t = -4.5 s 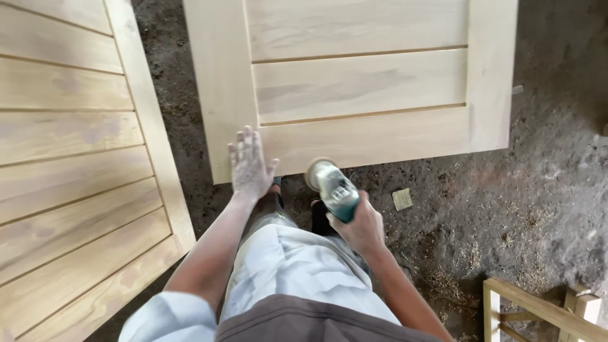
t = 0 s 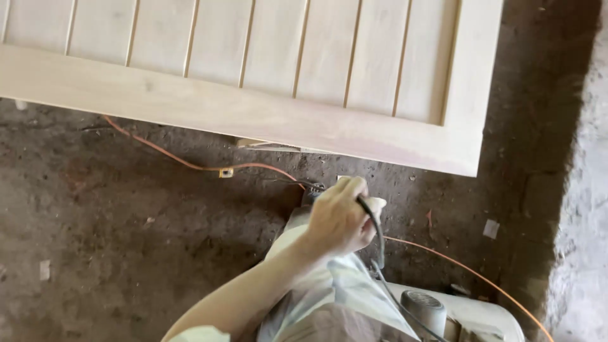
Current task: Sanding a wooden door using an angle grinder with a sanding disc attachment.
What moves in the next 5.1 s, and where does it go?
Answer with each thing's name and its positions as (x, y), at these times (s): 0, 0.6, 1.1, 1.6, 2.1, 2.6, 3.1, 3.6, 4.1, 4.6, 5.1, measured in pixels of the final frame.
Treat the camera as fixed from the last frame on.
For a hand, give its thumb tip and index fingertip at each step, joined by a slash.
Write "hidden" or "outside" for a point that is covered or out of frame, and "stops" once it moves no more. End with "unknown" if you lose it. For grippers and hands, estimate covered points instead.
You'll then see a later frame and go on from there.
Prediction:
teal angle grinder with sanding disc: hidden hidden outside (581, 97) (486, 97) (473, 104) (481, 79) (473, 97) (473, 99) (473, 87) (472, 91)
black power cord: (379, 242) (479, 191) (550, 188) (538, 155) (528, 137) (518, 119) (509, 103) (506, 116) (503, 130) (501, 120) (511, 81)
left hand: (373, 207)/(377, 200) (462, 189)/(454, 190) (459, 194)/(453, 199) (456, 209)/(454, 209) (423, 161)/(412, 172) (425, 155)/(423, 164) (431, 146)/(417, 166) (436, 144)/(419, 167) (437, 147)/(417, 169) (428, 162)/(418, 167) (423, 162)/(417, 165)

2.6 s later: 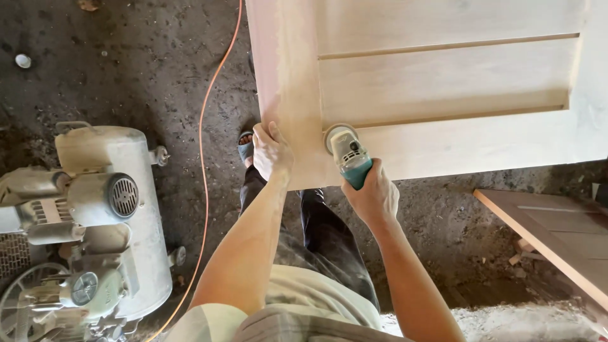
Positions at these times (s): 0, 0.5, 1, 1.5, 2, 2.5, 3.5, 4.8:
teal angle grinder with sanding disc: (351, 158) (386, 163) (361, 159) (358, 160) (375, 161) (369, 155) (528, 145) (472, 169)
black power cord: (345, 217) (363, 204) (346, 205) (330, 207) (343, 206) (391, 204) (483, 199) (424, 210)
left hand: (274, 123)/(265, 129) (289, 129)/(260, 121) (291, 131)/(258, 121) (286, 132)/(254, 120) (265, 127)/(258, 122) (266, 124)/(263, 125) (255, 131)/(254, 133) (261, 129)/(259, 130)
right hand: (344, 182)/(369, 167) (372, 183)/(402, 173) (352, 180)/(382, 167) (340, 182)/(375, 170) (358, 182)/(393, 172) (369, 177)/(390, 161) (511, 165)/(545, 155) (453, 190)/(490, 183)

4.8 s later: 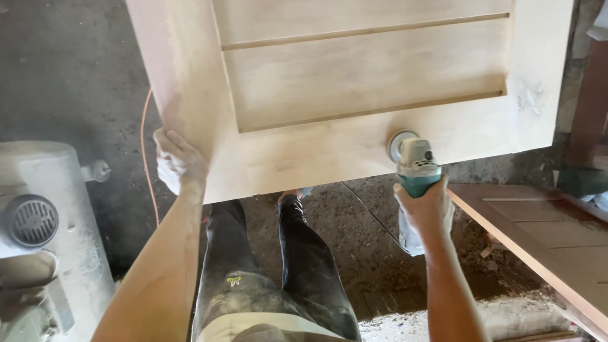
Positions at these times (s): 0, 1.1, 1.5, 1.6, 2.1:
teal angle grinder with sanding disc: (416, 164) (280, 200) (316, 191) (321, 189) (355, 186)
right hand: (398, 189)/(436, 179) (285, 227)/(304, 204) (317, 216)/(339, 196) (323, 215)/(344, 195) (353, 210)/(376, 194)

